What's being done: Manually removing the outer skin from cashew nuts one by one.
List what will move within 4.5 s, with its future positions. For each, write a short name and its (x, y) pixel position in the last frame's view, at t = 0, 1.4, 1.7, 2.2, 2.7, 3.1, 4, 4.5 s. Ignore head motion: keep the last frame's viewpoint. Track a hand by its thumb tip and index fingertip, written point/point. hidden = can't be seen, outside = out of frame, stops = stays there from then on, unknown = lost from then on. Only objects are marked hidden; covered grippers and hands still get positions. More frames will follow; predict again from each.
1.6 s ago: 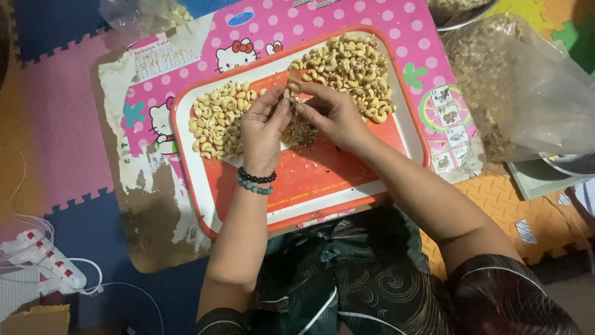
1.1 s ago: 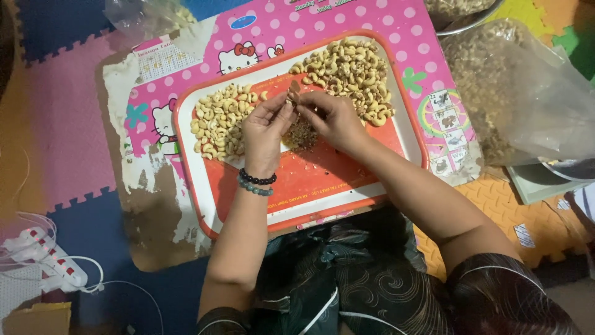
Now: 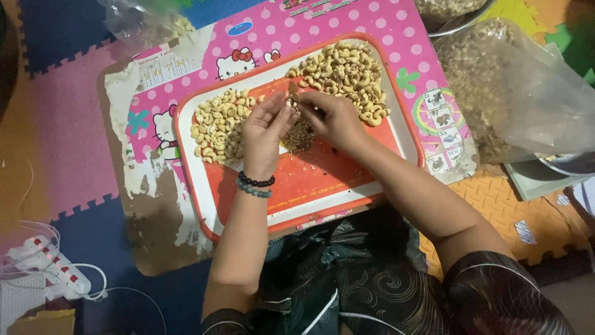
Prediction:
left hand: (287, 107)/(280, 92) (288, 106)/(282, 95) (285, 108)/(280, 98) (289, 109)/(286, 105) (288, 105)/(284, 97) (283, 106)/(284, 98) (284, 105)/(285, 97) (277, 104)/(280, 97)
right hand: (302, 108)/(295, 97) (299, 104)/(295, 94) (296, 113)/(290, 94) (300, 113)/(293, 107) (297, 113)/(293, 95) (296, 110)/(292, 96) (300, 102)/(295, 83) (297, 109)/(290, 98)

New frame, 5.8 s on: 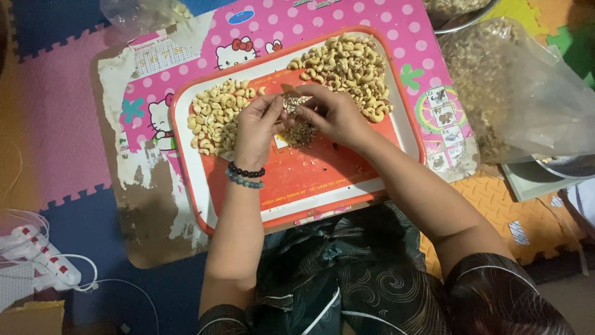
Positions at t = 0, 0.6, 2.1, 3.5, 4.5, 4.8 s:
left hand: (279, 98)/(284, 98) (281, 97)/(288, 104) (283, 100)/(279, 91) (289, 101)/(285, 91) stops

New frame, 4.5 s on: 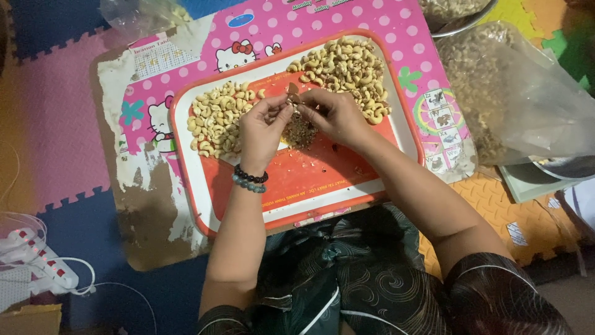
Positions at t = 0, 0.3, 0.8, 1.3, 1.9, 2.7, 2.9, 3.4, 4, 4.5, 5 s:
small peeling blade: (293, 90) (297, 88) (294, 88) (293, 86) (296, 73) (291, 83) (291, 91) (295, 81) (299, 75) (330, 47) (317, 52)
left hand: (292, 107)/(286, 96) (292, 106)/(288, 95) (289, 105)/(287, 98) (289, 105)/(288, 95) (288, 105)/(284, 91) (289, 105)/(286, 95) (290, 105)/(289, 98) (284, 102)/(288, 95) (290, 106)/(286, 88) (234, 97)/(207, 77) (301, 115)/(299, 91)
right hand: (302, 109)/(297, 102) (302, 102)/(298, 97) (302, 105)/(297, 101) (299, 107)/(294, 98) (299, 103)/(296, 84) (298, 108)/(292, 93) (305, 107)/(293, 101) (299, 103)/(295, 92) (305, 95)/(299, 86) (334, 86)/(328, 50) (307, 99)/(311, 59)

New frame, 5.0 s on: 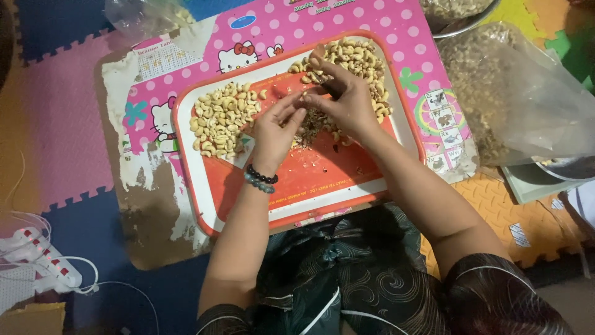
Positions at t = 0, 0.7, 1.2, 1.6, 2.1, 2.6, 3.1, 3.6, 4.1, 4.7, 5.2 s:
small peeling blade: (318, 53) (303, 68) (294, 83) (296, 81) (293, 89) (294, 89) (296, 90) (295, 87) (298, 89) stops
cashew nut: (305, 96) (287, 95) (290, 98) (292, 98) (293, 101) (294, 103) (295, 104) (292, 103) (295, 105) stops
left hand: (303, 116)/(300, 92) (285, 99)/(285, 87) (288, 103)/(288, 97) (290, 103)/(288, 96) (294, 106)/(292, 103) (293, 106)/(291, 101) (296, 108)/(293, 102) (291, 107)/(287, 98) (292, 108)/(289, 99) stops
right hand: (308, 100)/(312, 61) (307, 94)/(300, 76) (300, 105)/(295, 92) (301, 104)/(295, 88) (309, 105)/(298, 99) (305, 108)/(296, 96) (306, 108)/(298, 99) (300, 110)/(296, 95) (307, 108)/(300, 100) (302, 111)/(296, 101) (302, 110)/(297, 105)

